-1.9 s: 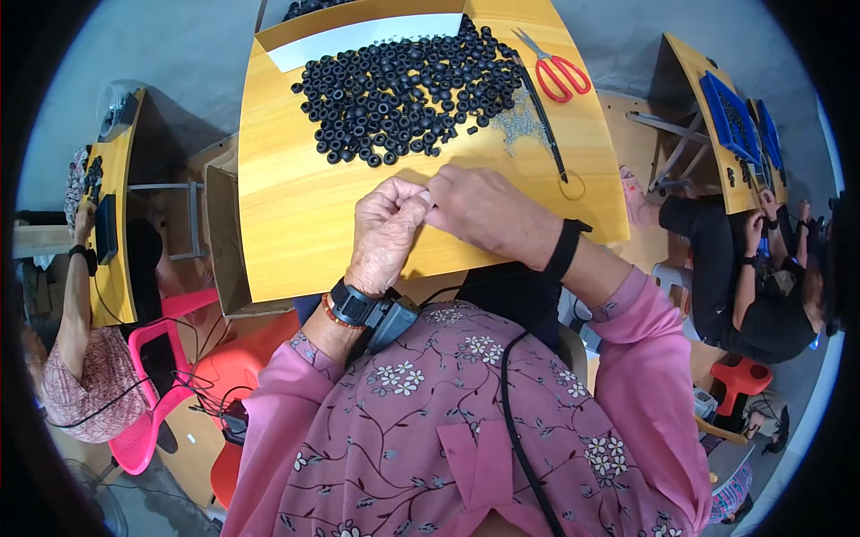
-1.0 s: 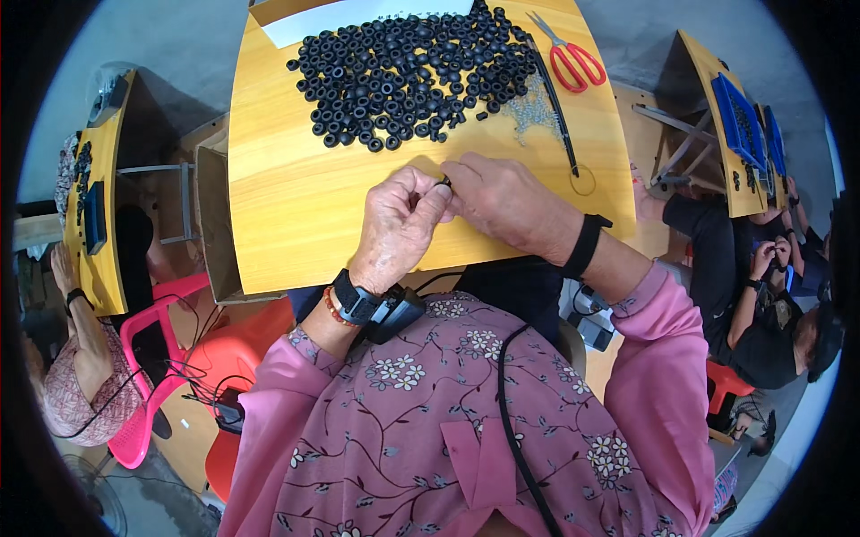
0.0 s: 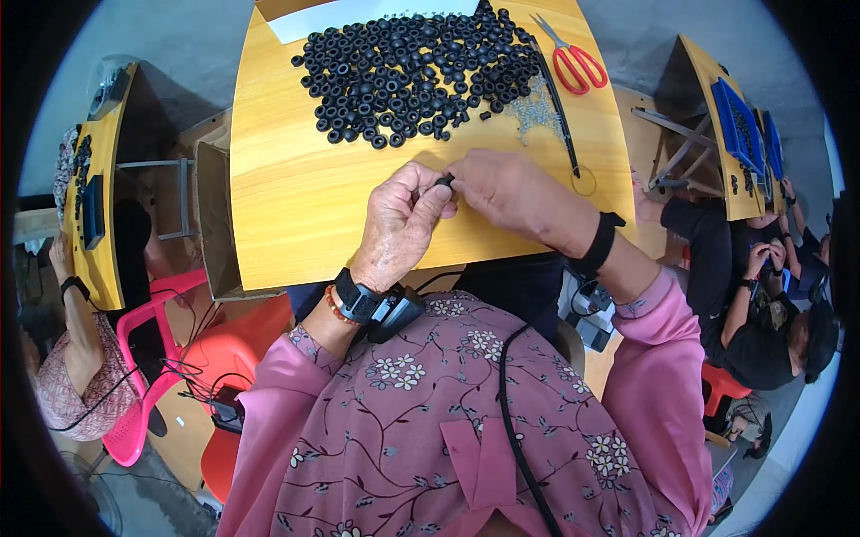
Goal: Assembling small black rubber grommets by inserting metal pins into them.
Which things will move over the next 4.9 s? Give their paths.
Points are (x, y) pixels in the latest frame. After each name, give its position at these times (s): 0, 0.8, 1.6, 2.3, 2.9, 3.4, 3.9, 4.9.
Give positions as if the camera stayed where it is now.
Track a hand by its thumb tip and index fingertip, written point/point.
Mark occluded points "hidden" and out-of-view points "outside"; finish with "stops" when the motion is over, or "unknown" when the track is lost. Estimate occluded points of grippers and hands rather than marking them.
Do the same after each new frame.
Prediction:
left hand: (444, 190)/(448, 191) (443, 178)/(449, 187) (441, 179)/(446, 184) (434, 177)/(445, 177) stops
right hand: (466, 193)/(465, 190) (447, 198)/(461, 182) (445, 196)/(463, 182) (455, 173)/(448, 179) (457, 173)/(452, 165) (454, 175)/(447, 170) (449, 174)/(443, 172) (450, 184)/(436, 171)

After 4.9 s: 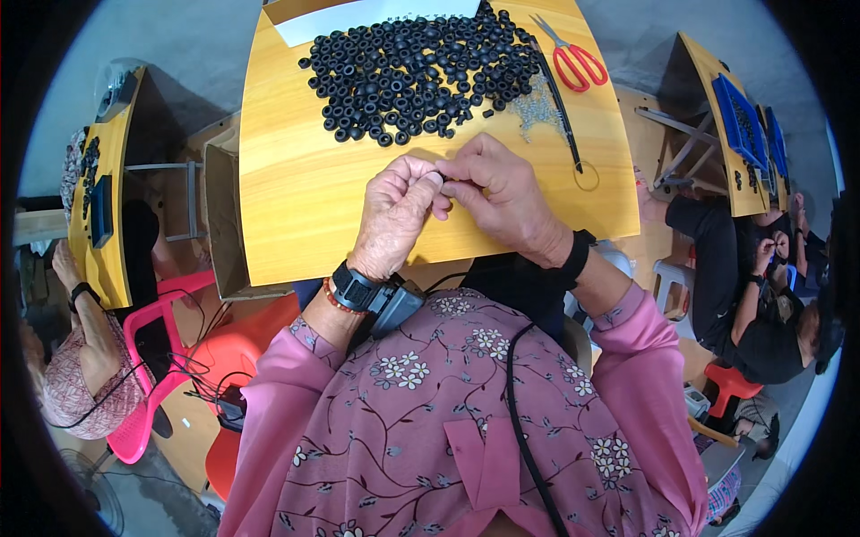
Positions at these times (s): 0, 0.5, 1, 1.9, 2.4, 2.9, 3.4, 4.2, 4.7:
right hand: (455, 179)/(441, 167) (452, 174)/(444, 167) (452, 176)/(448, 174) (450, 184)/(429, 161) (461, 167)/(449, 160) (463, 175)/(457, 166) (457, 177)/(439, 167) (443, 198)/(450, 171) (447, 191)/(458, 171)

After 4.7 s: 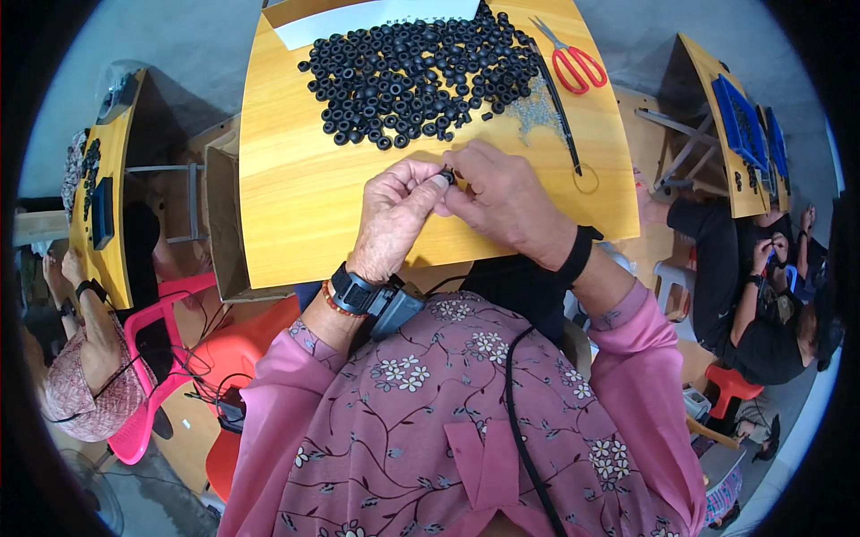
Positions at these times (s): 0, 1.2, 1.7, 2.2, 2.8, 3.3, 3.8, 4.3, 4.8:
black rubber grommet: (446, 176) (447, 179) (445, 176) (441, 171) (427, 171) (423, 173) (434, 170) stops
small black pin insert: (451, 175) hidden hidden (447, 167) (486, 154) (476, 143) (471, 151) (471, 151) hidden
small black pin insert: (486, 115) (486, 115) (486, 115) (486, 115) (486, 115) (486, 115) (486, 116) (476, 159) (472, 164)
left hand: (440, 177)/(447, 177) (445, 180)/(448, 187) (443, 181)/(449, 186) (437, 176)/(444, 176) (428, 175)/(428, 169) (420, 177)/(423, 171) (431, 173)/(438, 170) stops
right hand: (446, 194)/(457, 175) (450, 199)/(455, 182) (448, 195)/(442, 175) (453, 182)/(432, 162) (495, 162)/(491, 161) (488, 148)/(487, 142) (495, 121)/(493, 116) (482, 167)/(477, 159) (478, 171)/(467, 157)

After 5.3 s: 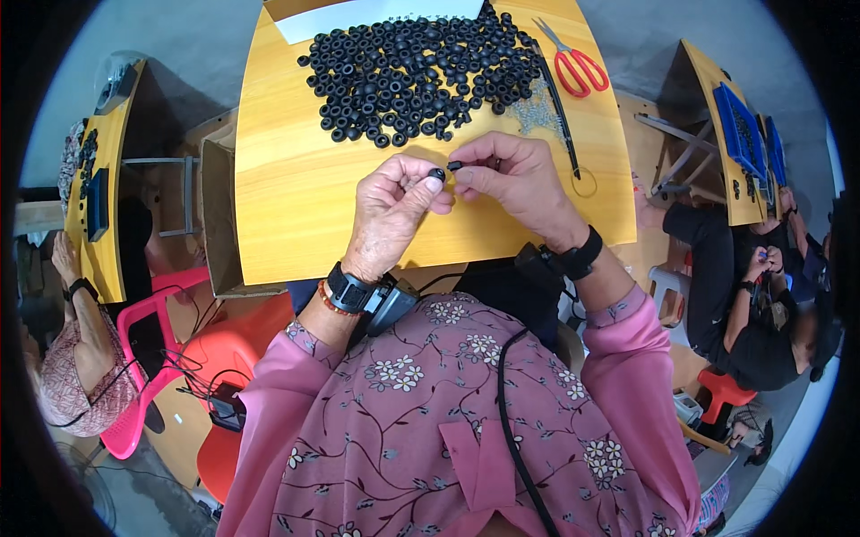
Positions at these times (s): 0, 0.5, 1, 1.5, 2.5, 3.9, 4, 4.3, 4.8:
right hand: (461, 174)/(453, 161) (459, 178)/(450, 162) (459, 175)/(447, 161) (457, 175)/(447, 163) (455, 176)/(446, 168) (460, 186)/(452, 178) (461, 185)/(449, 177) (460, 192)/(451, 180) (462, 187)/(438, 165)

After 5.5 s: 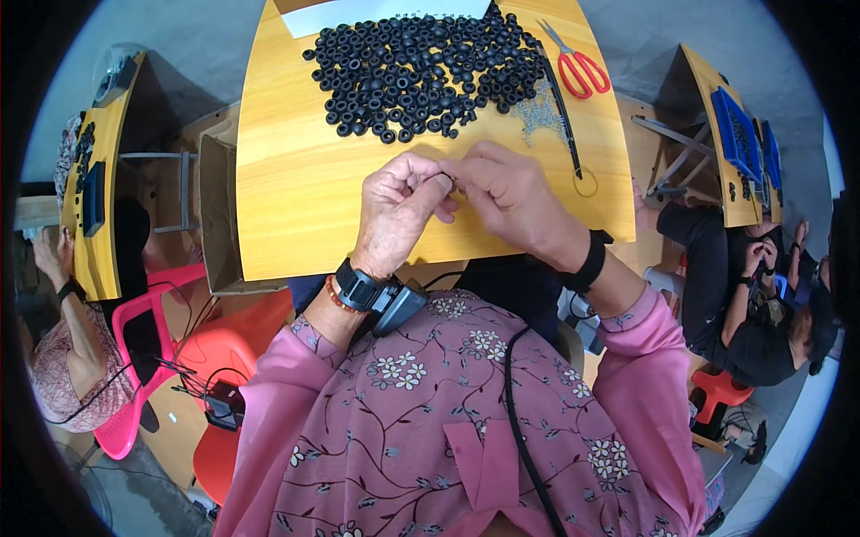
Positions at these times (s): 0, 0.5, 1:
right hand: (465, 189)/(445, 163) (446, 199)/(458, 178) (454, 194)/(470, 178)

